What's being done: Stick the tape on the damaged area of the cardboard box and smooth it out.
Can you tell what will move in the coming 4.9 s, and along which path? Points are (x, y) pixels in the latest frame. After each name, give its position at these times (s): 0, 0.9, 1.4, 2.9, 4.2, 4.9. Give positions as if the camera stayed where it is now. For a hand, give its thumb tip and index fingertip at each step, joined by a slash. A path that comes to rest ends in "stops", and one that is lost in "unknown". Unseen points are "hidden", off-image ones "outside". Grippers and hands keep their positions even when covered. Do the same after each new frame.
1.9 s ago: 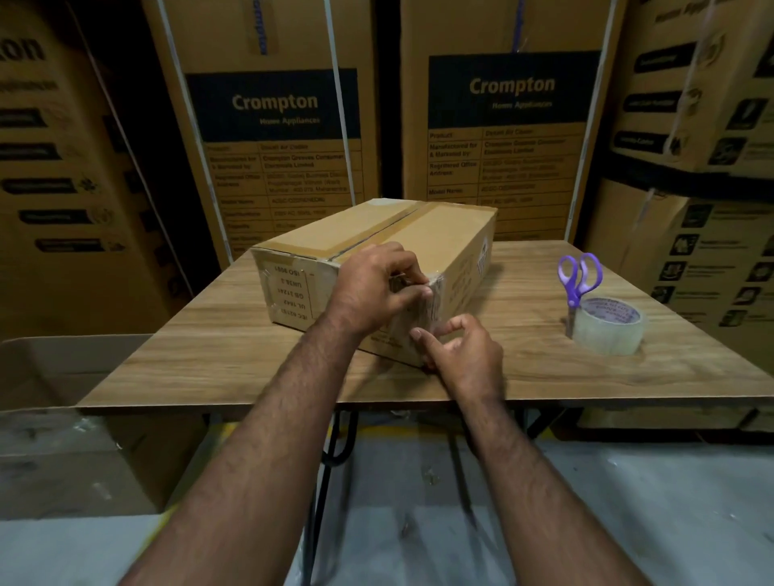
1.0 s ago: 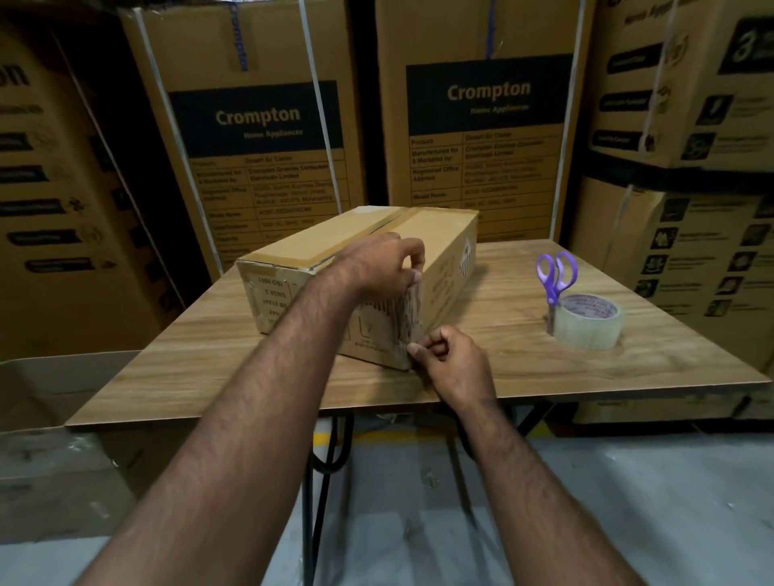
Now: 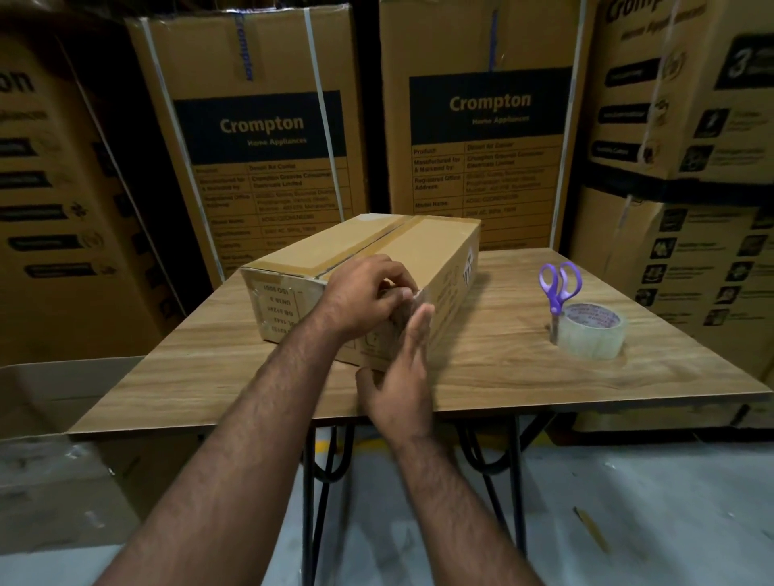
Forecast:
strip of clear tape: (408, 317) (412, 327) hidden (424, 325) (373, 333) (379, 327)
left hand: (410, 291)/(414, 287) (404, 299)/(416, 289) (420, 296)/(429, 283) (409, 299)/(409, 274) (348, 292)/(361, 295) (354, 301)/(362, 297)
right hand: (361, 365)/(432, 304) (374, 378)/(442, 342) (357, 359)/(433, 313) (392, 368)/(444, 300) (360, 366)/(378, 285) (365, 338)/(404, 267)

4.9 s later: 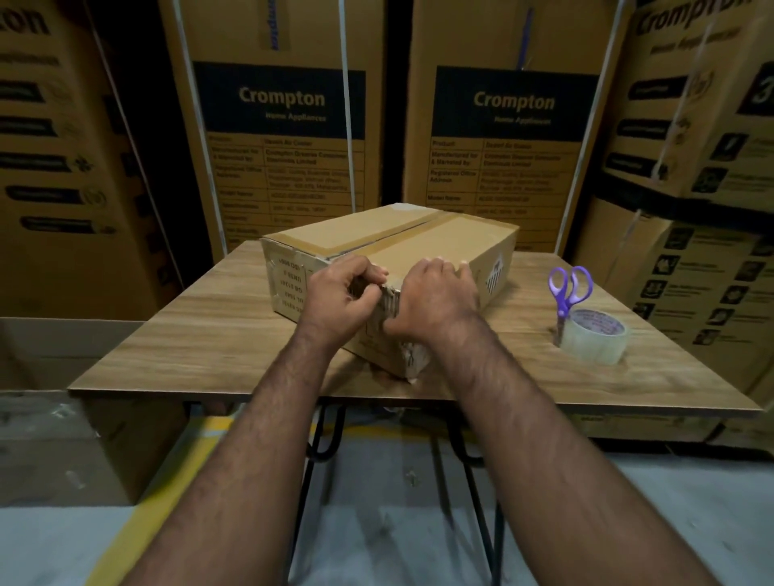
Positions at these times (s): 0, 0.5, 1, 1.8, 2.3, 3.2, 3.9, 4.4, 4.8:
small brown cardboard box: (389, 272) (384, 274) (379, 272) (374, 272) (371, 272) (375, 273) (379, 270) (376, 273) (360, 267)
strip of clear tape: (394, 312) (391, 311) (388, 309) (401, 317) (402, 319) (396, 309) (407, 314) (412, 320) (417, 315)
left hand: (373, 284)/(380, 281) (373, 288)/(381, 280) (378, 286)/(383, 280) (380, 283)/(383, 276) (379, 282)/(383, 277) (384, 292)/(391, 272) (382, 307)/(423, 277) (385, 296)/(409, 268) (405, 292)/(412, 264)
right hand: (379, 322)/(423, 255) (365, 350)/(393, 270) (373, 323)/(417, 267) (386, 331)/(422, 283) (407, 315)/(429, 281) (381, 319)/(411, 277) (348, 358)/(439, 299) (359, 389)/(435, 347) (364, 335)/(437, 287)

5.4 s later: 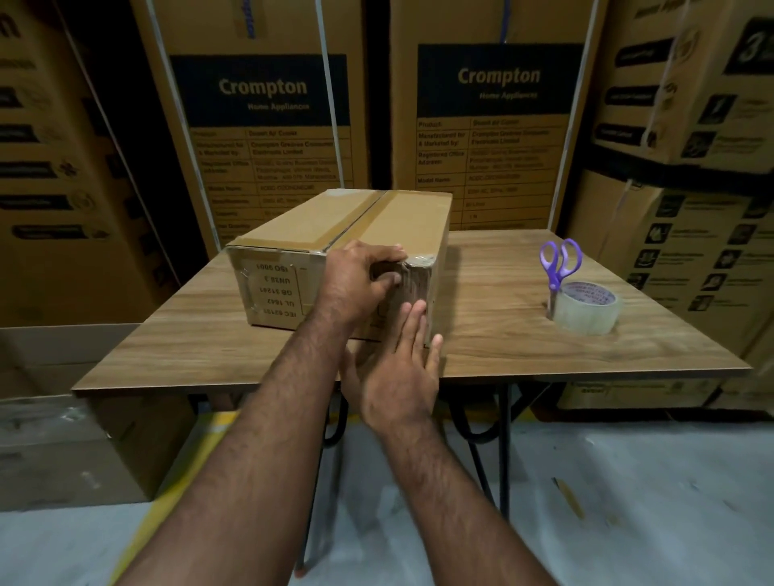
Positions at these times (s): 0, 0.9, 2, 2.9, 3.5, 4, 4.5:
small brown cardboard box: (348, 254) (349, 256) (351, 263) (350, 262) (355, 260) (375, 260) (374, 262)
strip of clear tape: (415, 288) (415, 291) (374, 307) (374, 307) (424, 301) (461, 294) (458, 287)
left hand: (398, 274)/(400, 246) (398, 273)/(401, 247) (332, 290)/(330, 261) (354, 288)/(352, 256) (407, 284)/(401, 254) (447, 279)/(441, 251) (407, 271)/(389, 247)
right hand: (348, 343)/(415, 306) (349, 357)/(412, 316) (404, 346)/(397, 331) (411, 329)/(422, 294) (398, 347)/(448, 303) (439, 312)/(481, 256) (448, 279)/(461, 232)

